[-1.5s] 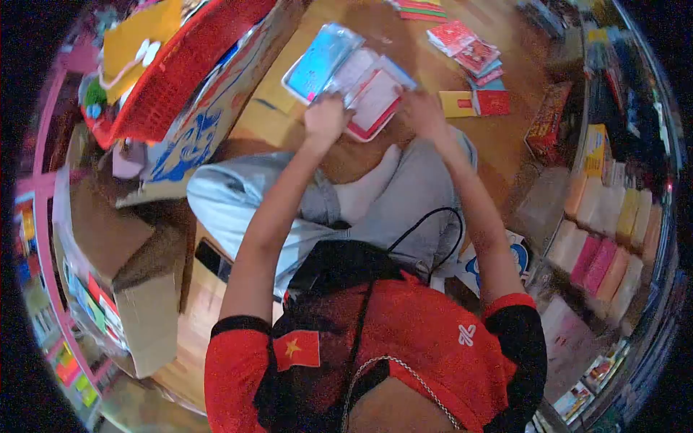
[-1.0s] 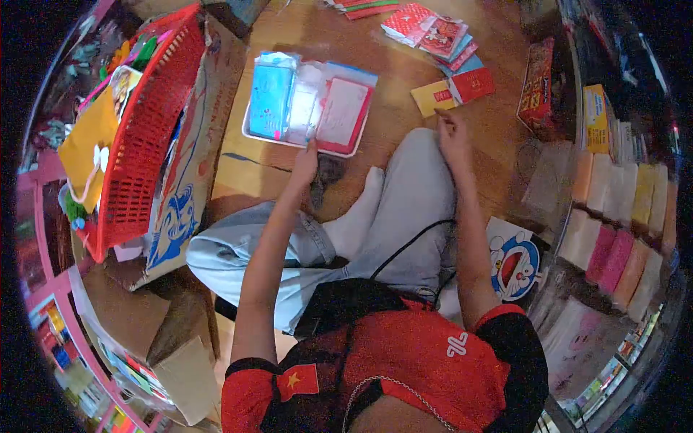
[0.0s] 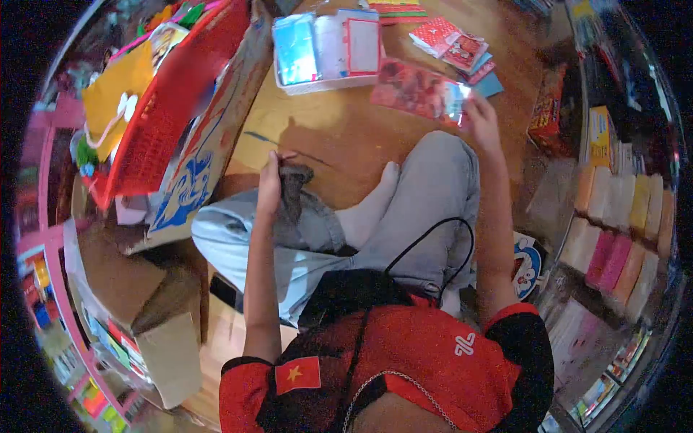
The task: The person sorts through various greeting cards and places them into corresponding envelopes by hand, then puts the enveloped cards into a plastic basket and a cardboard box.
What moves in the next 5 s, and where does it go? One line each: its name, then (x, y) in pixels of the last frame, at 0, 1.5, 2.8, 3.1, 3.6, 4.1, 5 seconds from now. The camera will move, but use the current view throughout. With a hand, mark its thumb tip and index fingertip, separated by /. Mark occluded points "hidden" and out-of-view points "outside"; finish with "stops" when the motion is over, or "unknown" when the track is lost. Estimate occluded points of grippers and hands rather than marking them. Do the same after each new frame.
red patterned envelope pack: (420, 92) (314, 151) stops
dark grey cloth: (293, 186) (330, 137) hidden (322, 135) (338, 121) (335, 127) (334, 128)
left hand: (273, 151)/(297, 158) (281, 161)/(280, 142) stops
right hand: (463, 101)/(459, 91) (322, 147)/(323, 133) (310, 144)/(315, 134) (318, 138)/(319, 128) (332, 131)/(333, 119) (333, 135)/(332, 122) (328, 136)/(330, 126)

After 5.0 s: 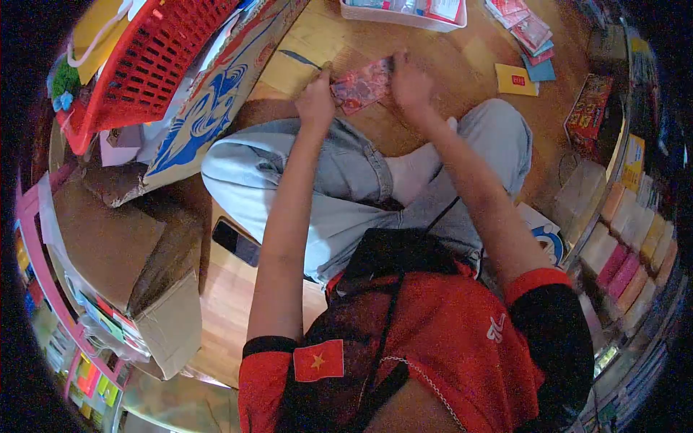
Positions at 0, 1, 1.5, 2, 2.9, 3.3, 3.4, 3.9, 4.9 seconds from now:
red patterned envelope pack: (367, 83) (384, 77) (384, 76) (382, 76) (374, 77) (363, 75) (360, 76) (390, 79) (380, 78)
dark grey cloth: (390, 66) (338, 97) (337, 99) (346, 101) (398, 79) (414, 85) (410, 86) (365, 64) (343, 59)
left hand: (327, 88)/(328, 71) (323, 94)/(326, 66) (328, 90)/(327, 70) (330, 90)/(326, 71) (342, 83)/(344, 73) (415, 81)/(406, 58) (404, 80)/(398, 57) (387, 71)/(382, 53) (345, 74)/(344, 56)
right hand: (389, 73)/(391, 63) (354, 89)/(353, 78) (357, 89)/(356, 75) (362, 91)/(358, 81) (405, 72)/(417, 63) (411, 96)/(418, 65) (409, 100)/(415, 66) stops

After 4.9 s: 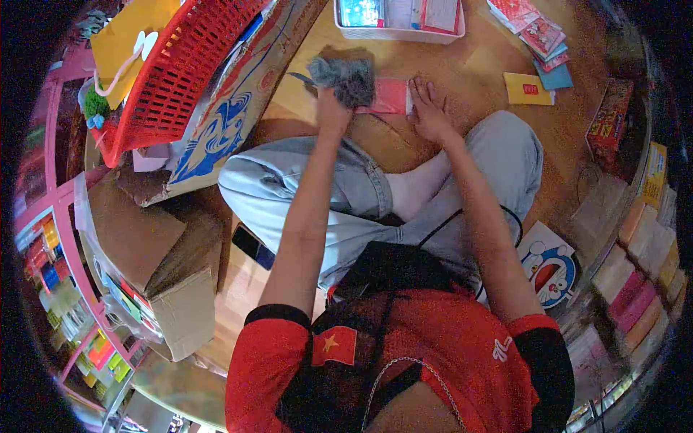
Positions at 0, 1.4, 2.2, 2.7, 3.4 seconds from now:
dark grey cloth: (344, 79) (361, 80) (341, 92) (341, 92) (303, 88)
left hand: (347, 94)/(345, 76) (373, 77)/(363, 60) (361, 92)/(344, 70) (360, 96)/(348, 73) (311, 100)/(301, 82)

